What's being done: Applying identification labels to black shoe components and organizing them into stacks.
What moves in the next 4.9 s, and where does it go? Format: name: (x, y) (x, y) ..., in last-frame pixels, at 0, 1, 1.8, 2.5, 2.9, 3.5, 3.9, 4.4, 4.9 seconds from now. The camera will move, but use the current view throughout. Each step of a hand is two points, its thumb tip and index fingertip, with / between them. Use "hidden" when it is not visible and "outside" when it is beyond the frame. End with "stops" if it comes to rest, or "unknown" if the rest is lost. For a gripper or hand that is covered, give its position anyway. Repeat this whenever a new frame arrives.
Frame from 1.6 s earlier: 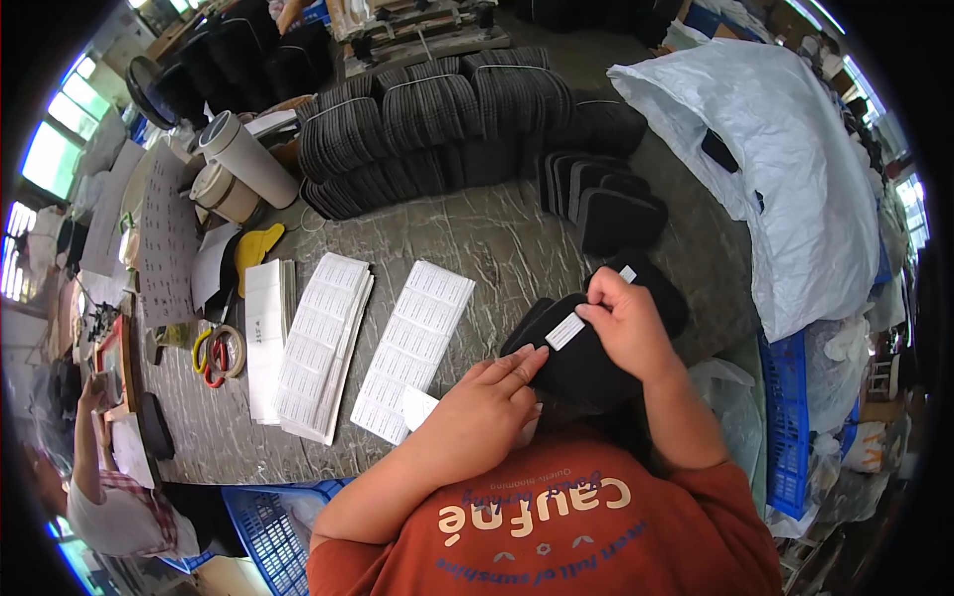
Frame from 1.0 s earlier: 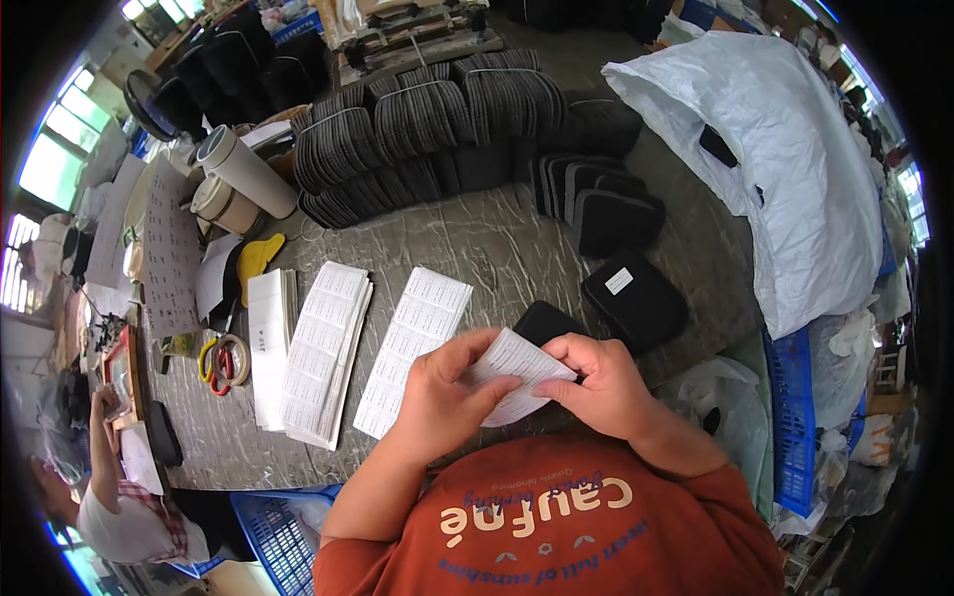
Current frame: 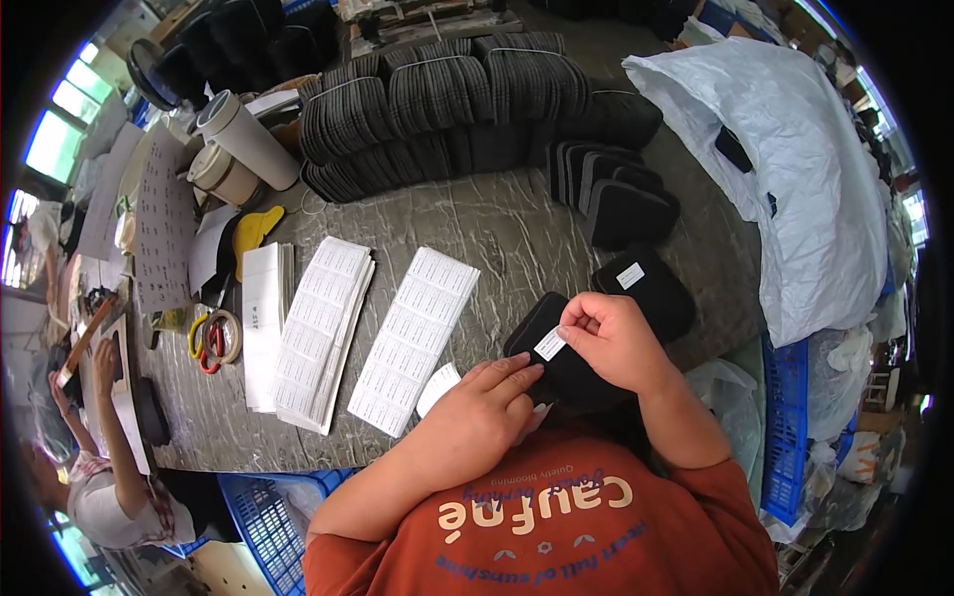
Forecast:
white label backing sheet: (441, 390) (497, 395) (487, 410) (439, 401) (448, 392) (447, 382) (541, 388) (522, 422) (443, 391)
black shoe piece: (563, 355) (583, 352) (651, 294) (651, 294) (651, 294) hidden hidden hidden hidden
black shoe piece: hidden hidden (568, 357) (568, 357) (568, 357) (603, 327) (650, 293) stops
small white label: (550, 344) (565, 325) (634, 274) (634, 274) (634, 274) hidden hidden hidden hidden
small white label: hidden hidden (538, 324) (546, 335) (547, 331) (596, 297) (636, 268) stops
left hand: (536, 421)/(509, 415) (535, 404)/(527, 392) (528, 418)/(514, 405) (532, 421)/(518, 407) (542, 411)/(529, 400) (532, 406)/(523, 395) (528, 365)/(521, 360) (527, 409)/(515, 396) (540, 401)/(528, 388)
right hand: (560, 332)/(565, 332) (580, 308)/(596, 302) (556, 309)/(563, 307) (553, 320)/(560, 321) (554, 318)/(564, 302) (611, 279)/(623, 272) (559, 374)/(560, 364) (558, 317)/(562, 322) (556, 319)/(562, 323)

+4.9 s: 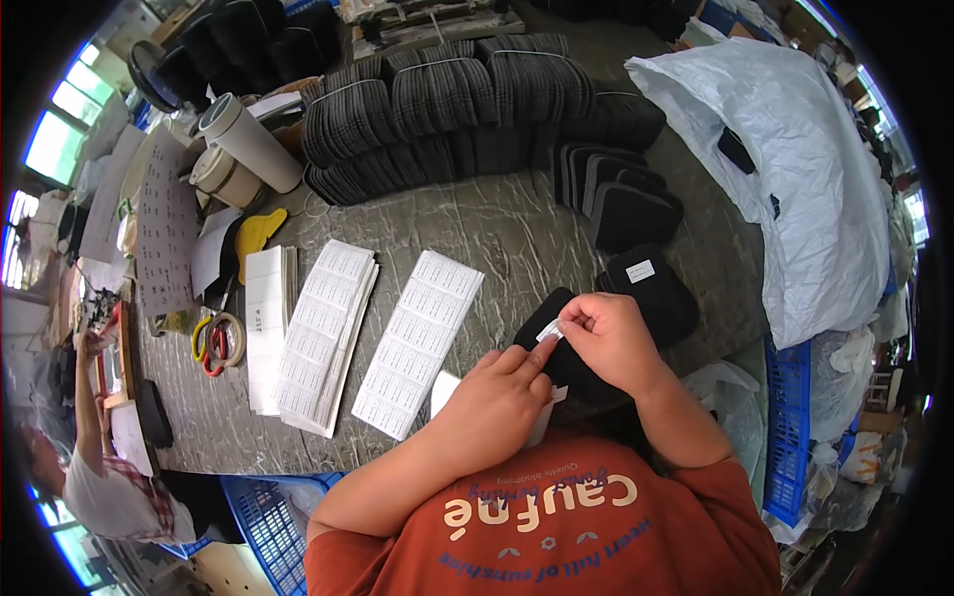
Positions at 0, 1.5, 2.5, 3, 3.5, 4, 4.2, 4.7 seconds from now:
white label backing sheet: (447, 393) (507, 408) (544, 410) (531, 418) (526, 362) (512, 403) (534, 411) (544, 406)
black shoe piece: hidden (566, 348) (573, 351) (636, 312) (655, 292) stops
small white label: (550, 332) (645, 270) (645, 270) hidden hidden hidden hidden hidden
small white label: hidden (572, 336) (552, 326) (626, 287) (642, 272) stops
small white label: hidden hidden hidden hidden hidden (569, 320) (554, 336) (551, 335)
left hand: (544, 403)/(532, 390) (514, 366)/(476, 392) (554, 393)/(536, 382) (540, 394)/(525, 381) (529, 353)/(510, 331) (502, 394)/(490, 385) (533, 415)/(520, 406) (540, 406)/(529, 396)
right hand: (560, 321)/(565, 326) (584, 325)/(594, 325) (564, 309)/(572, 284) (643, 270)/(657, 266) (542, 378)/(543, 343) (579, 312)/(586, 311) (562, 324)/(567, 329) (559, 329)/(564, 325)

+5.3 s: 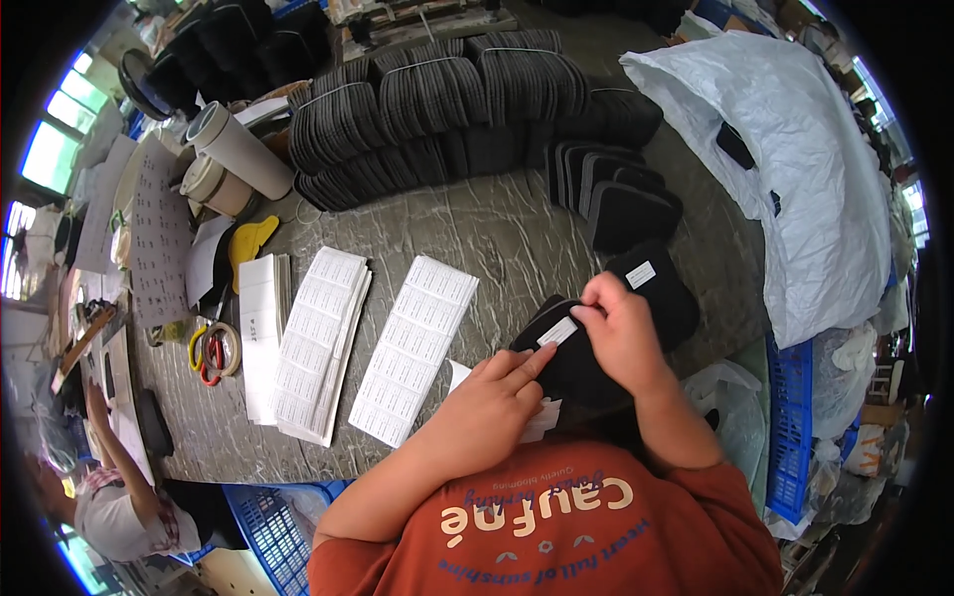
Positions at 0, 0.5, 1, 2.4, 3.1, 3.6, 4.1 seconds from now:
white label backing sheet: (540, 417) (537, 386) (531, 417) (537, 392) (525, 428) (455, 380) (515, 423)
black shoe piece: (581, 356) (653, 296) (653, 296) hidden hidden hidden hidden
black shoe piece: hidden hidden hidden (555, 325) (555, 325) (572, 357) (624, 314)
small white label: (558, 332) (643, 275) (643, 275) hidden hidden hidden hidden
small white label: hidden (546, 353) (548, 343) (645, 275) (645, 275) (645, 275) hidden
small white label: hidden hidden hidden (545, 370) (548, 344) (553, 329) (622, 290)
left hand: (534, 412)/(524, 400) (517, 368)/(503, 371) (524, 415)/(515, 401) (526, 368)/(512, 374) (528, 415)/(517, 404) (546, 395)/(531, 388) (519, 411)/(508, 403)
right hand: (573, 312)/(588, 303) (567, 372)/(574, 364) (555, 329)/(562, 329) (556, 372)/(564, 364) (556, 331)/(563, 330) (567, 314)/(573, 297) (644, 272)/(654, 274)

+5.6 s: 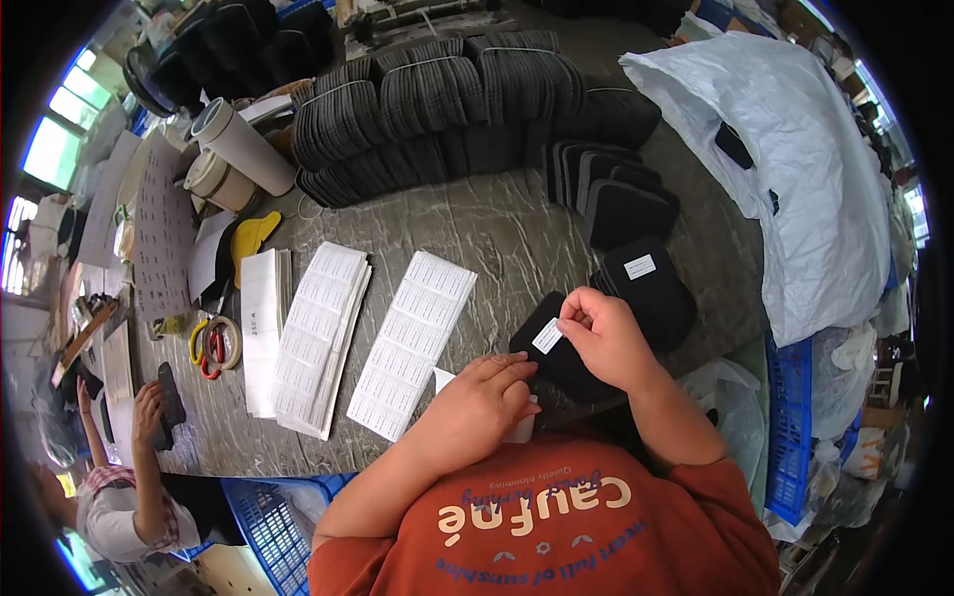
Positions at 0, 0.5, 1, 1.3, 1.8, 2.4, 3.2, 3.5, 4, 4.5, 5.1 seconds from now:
white label backing sheet: (519, 423) (518, 423) (449, 389) (529, 401) (519, 400) (503, 367) (488, 369) (493, 389) (440, 388) (443, 385) (485, 401)
black shoe piece: (563, 352) (563, 352) (565, 351) (565, 347) (630, 290) (675, 280) stops
small white label: (547, 335) (546, 335) (546, 330) (550, 332) (616, 286) (662, 269) stops
left hand: (526, 412)/(513, 399) (535, 410)/(520, 397) (545, 403)/(531, 389) (541, 386)/(526, 378) (528, 379)/(523, 366) (501, 346)/(489, 324) (476, 344)/(461, 359) (487, 369)/(470, 374) (527, 412)/(514, 400) (532, 406)/(524, 393) (519, 405)/(514, 396)
right hand: (556, 323)/(562, 325) (556, 322)/(562, 324) (552, 326)/(561, 309) (563, 314)/(572, 310) (614, 309)/(627, 269) (524, 373)/(524, 349) (527, 355)/(534, 351) (563, 320)/(571, 320) (554, 326)/(561, 329) (551, 324)/(560, 317) (583, 297)/(597, 296)

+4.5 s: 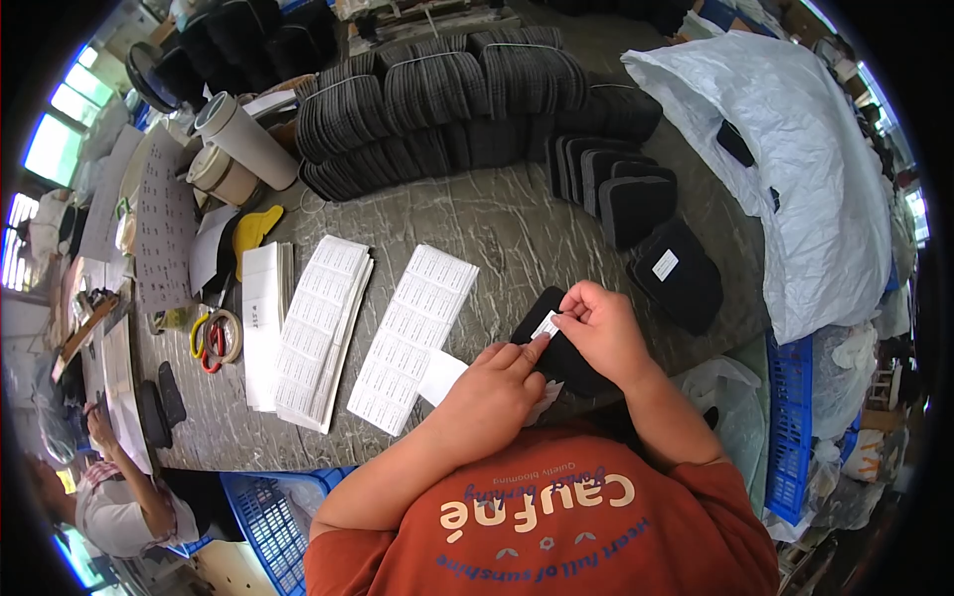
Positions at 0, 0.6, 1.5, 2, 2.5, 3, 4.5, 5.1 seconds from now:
white label backing sheet: (444, 378) (486, 395) (480, 402) (477, 401) (484, 395) (476, 396) (475, 406) (475, 390)
black shoe piece: (566, 347) (577, 336) (662, 277) (662, 277) (662, 277) hidden hidden hidden
black shoe piece: hidden hidden (563, 347) (563, 347) (567, 345) (640, 293) (654, 302) (654, 302)
small white label: (546, 328) (562, 307) (647, 256) (647, 256) (647, 256) hidden hidden hidden
small white label: hidden hidden (547, 328) (544, 333) (548, 324) (638, 276) (635, 289) (635, 289)
right hand: (553, 319)/(562, 312) (585, 291)/(599, 291) (553, 316)/(557, 318) (551, 320)/(556, 320) (560, 308)/(568, 289) (652, 266)/(666, 256) (550, 323)/(555, 323) (558, 312)/(563, 292)

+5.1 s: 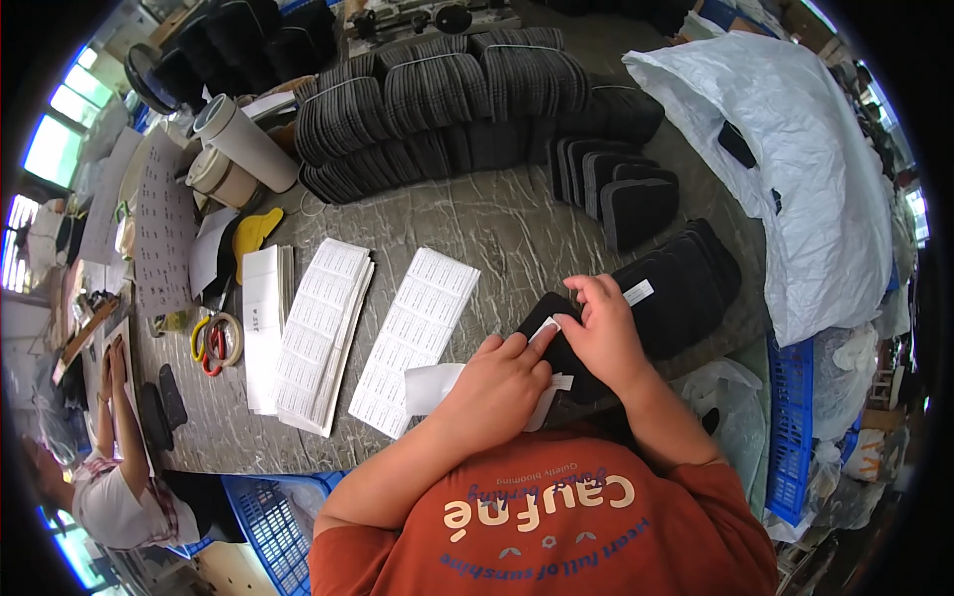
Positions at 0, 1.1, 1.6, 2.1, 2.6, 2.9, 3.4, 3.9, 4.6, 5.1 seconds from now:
white label backing sheet: (477, 393) (513, 401) (486, 410) (484, 400) (546, 394) (523, 385) (519, 370) (544, 368) (518, 372) (517, 371)
black shoe piece: (569, 350) (659, 291) (659, 291) (659, 291) hidden hidden hidden hidden hidden hidden
black shoe piece: hidden (561, 351) (561, 351) (568, 349) (660, 300) (656, 305) (656, 305) (648, 302) (644, 290) (644, 289)
small white label: (546, 326) (648, 271) (648, 271) (648, 271) hidden hidden hidden hidden hidden hidden
small white label: hidden (553, 333) (544, 337) (549, 326) (655, 279) (643, 285) stops
left hand: (540, 389)/(526, 384) (512, 385)/(494, 381) (526, 405)/(515, 394) (546, 388)/(531, 379) (533, 383)/(522, 380) (511, 365)/(506, 367) (506, 374)/(489, 352) (625, 356)/(625, 338) (622, 350)/(620, 337) (622, 346)/(619, 335)
right hand: (560, 315)/(565, 295) (567, 324)/(570, 324) (550, 326)/(556, 325) (562, 308)/(572, 295) (685, 261)/(696, 250) (543, 378)/(547, 356) (524, 378)/(533, 348) (651, 293)/(658, 275) (643, 291)/(650, 282) (647, 285)/(656, 279)

